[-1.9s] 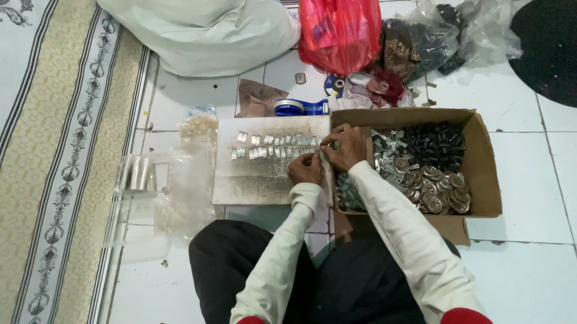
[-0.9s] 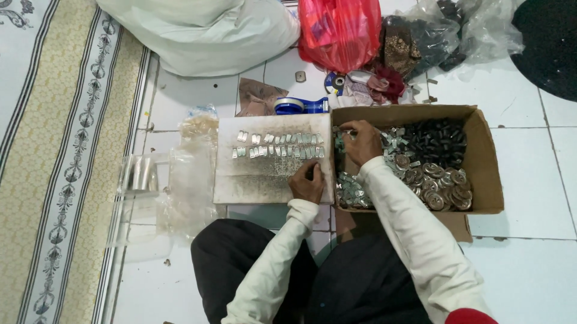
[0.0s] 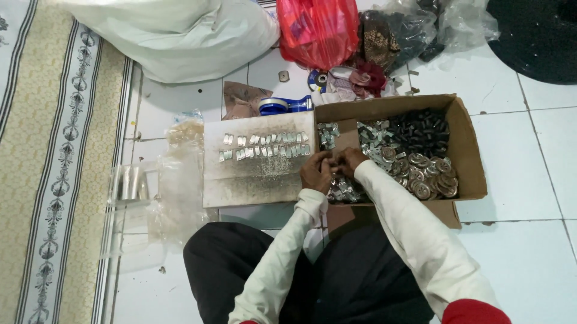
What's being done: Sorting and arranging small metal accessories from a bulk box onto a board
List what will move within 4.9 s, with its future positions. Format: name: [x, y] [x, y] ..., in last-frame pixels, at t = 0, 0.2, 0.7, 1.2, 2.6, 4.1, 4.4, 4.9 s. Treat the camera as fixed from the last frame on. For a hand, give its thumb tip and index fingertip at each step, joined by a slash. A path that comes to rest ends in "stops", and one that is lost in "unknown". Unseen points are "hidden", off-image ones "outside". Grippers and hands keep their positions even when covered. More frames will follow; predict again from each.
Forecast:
bunch of small silver metal clips: [332, 161] [332, 160] [335, 154] [334, 147] [337, 153] [329, 151] stops
left hand: [327, 160]/[332, 154] [327, 159]/[332, 153] [336, 154]/[332, 150] [333, 149]/[331, 148] [333, 152]/[333, 148] [330, 153]/[329, 144] stops
right hand: [335, 170]/[336, 166] [335, 168]/[338, 164] [337, 155]/[337, 152] [339, 145]/[337, 141] [339, 151]/[342, 148] [331, 154]/[331, 144] [335, 153]/[334, 137] [334, 152]/[334, 143]

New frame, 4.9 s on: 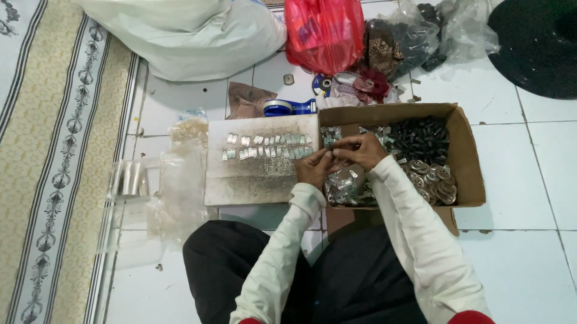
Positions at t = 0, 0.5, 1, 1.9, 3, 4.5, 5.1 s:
bunch of small silver metal clips: [329, 150] [328, 152] [329, 151] [319, 150] [232, 164] [222, 170] [222, 170]
left hand: [331, 152]/[329, 147] [329, 153]/[331, 147] [326, 155]/[328, 151] [316, 155]/[314, 150] [231, 168]/[231, 164] [239, 160]/[237, 155] [334, 168]/[339, 152]
right hand: [333, 154]/[334, 145] [329, 157]/[331, 146] [331, 157]/[328, 142] [326, 149]/[324, 134] [229, 165]/[235, 164] [298, 150]/[298, 144] [342, 172]/[342, 163]

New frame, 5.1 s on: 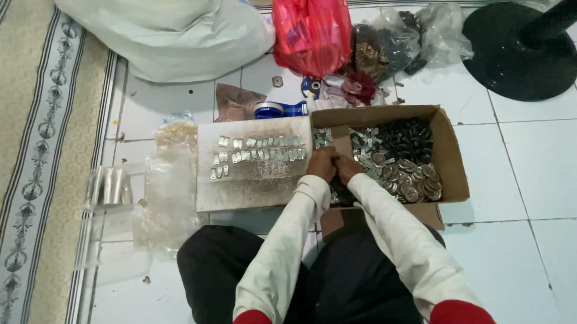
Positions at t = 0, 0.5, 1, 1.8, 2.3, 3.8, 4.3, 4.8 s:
bunch of small silver metal clips: hidden [329, 164] [332, 146] [326, 150] [297, 162] [236, 169] stops
left hand: [331, 165]/[335, 150] [325, 150]/[328, 143] [334, 148]/[334, 145] [330, 152]/[328, 148] [297, 165]/[297, 159] [230, 174]/[226, 170] [229, 176]/[225, 173] [294, 188]/[295, 184]
right hand: [337, 169]/[336, 160] [332, 167]/[334, 165] [337, 149]/[340, 145] [351, 174]/[347, 168] [337, 149]/[338, 145] [243, 169]/[240, 160] [247, 167]/[244, 160] [334, 158]/[332, 153]

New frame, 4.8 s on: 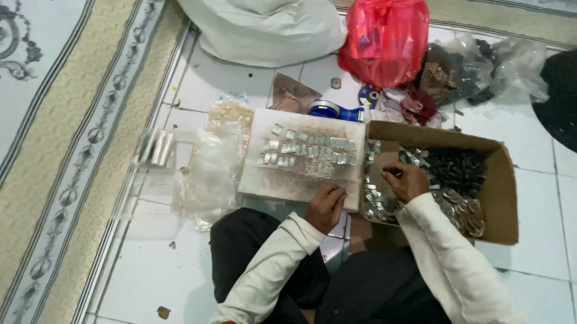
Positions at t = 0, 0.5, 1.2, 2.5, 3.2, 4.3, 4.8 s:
bunch of small silver metal clips: hidden hidden hidden [387, 161] [388, 157] [300, 161] [302, 163]
left hand: [345, 194]/[346, 190] [366, 184]/[367, 192] [377, 183]/[380, 182] [382, 160]/[385, 157] [391, 159]/[391, 155] [299, 165]/[296, 164] [296, 165]/[294, 164]
right hand: [385, 173]/[384, 168] [388, 191]/[384, 178] [380, 187]/[380, 185] [393, 165]/[394, 157] [390, 158]/[392, 154] [306, 161]/[305, 157] [311, 161]/[308, 156]

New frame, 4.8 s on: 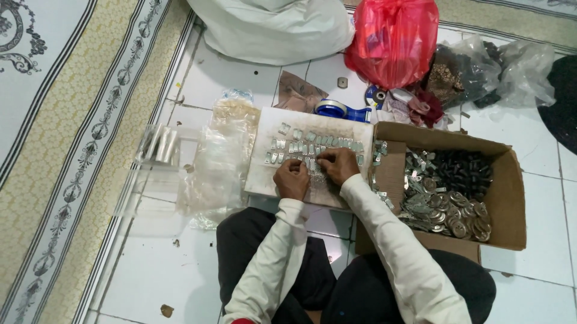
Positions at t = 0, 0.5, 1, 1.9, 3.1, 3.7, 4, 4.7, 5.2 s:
bunch of small silver metal clips: hidden hidden hidden [401, 170] [386, 174] [387, 176] [394, 181] [400, 177] [395, 172]
left hand: [304, 165]/[302, 164] [326, 169]/[327, 165] [372, 183]/[374, 185] [407, 174]/[400, 168] [388, 170]/[388, 168] [390, 171]/[389, 170] [391, 173]/[393, 171] [397, 176]/[400, 170] [390, 170]/[394, 165]
right hand: [320, 161]/[316, 156] [373, 158]/[373, 153] [385, 189]/[381, 179] [400, 173]/[399, 166] [389, 201]/[388, 197] [385, 205]/[382, 196] [397, 188]/[392, 180] [401, 178]/[402, 171] [396, 177]/[396, 174]

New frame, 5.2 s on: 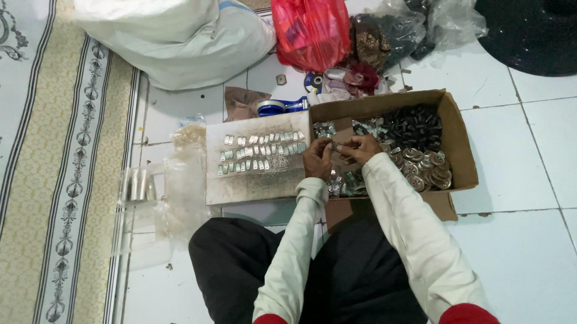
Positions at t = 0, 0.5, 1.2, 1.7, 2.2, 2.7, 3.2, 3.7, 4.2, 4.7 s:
bunch of small silver metal clips: [335, 146] [333, 145] [330, 142] [328, 143] [335, 145] [327, 147] [285, 156] stops
left hand: [330, 145]/[332, 139] [326, 144]/[330, 141] [324, 143]/[328, 142] [324, 144]/[329, 142] [326, 141]/[327, 140] [323, 143]/[323, 139] [279, 156]/[278, 152] [277, 158]/[275, 154] stops
right hand: [337, 149]/[339, 147] [338, 145]/[340, 146] [331, 139]/[334, 138] [332, 142]/[328, 141] [338, 144]/[339, 140] [327, 146]/[331, 142] [291, 156]/[289, 150] [279, 160]/[277, 154] [284, 156]/[281, 150] [285, 158]/[285, 151]

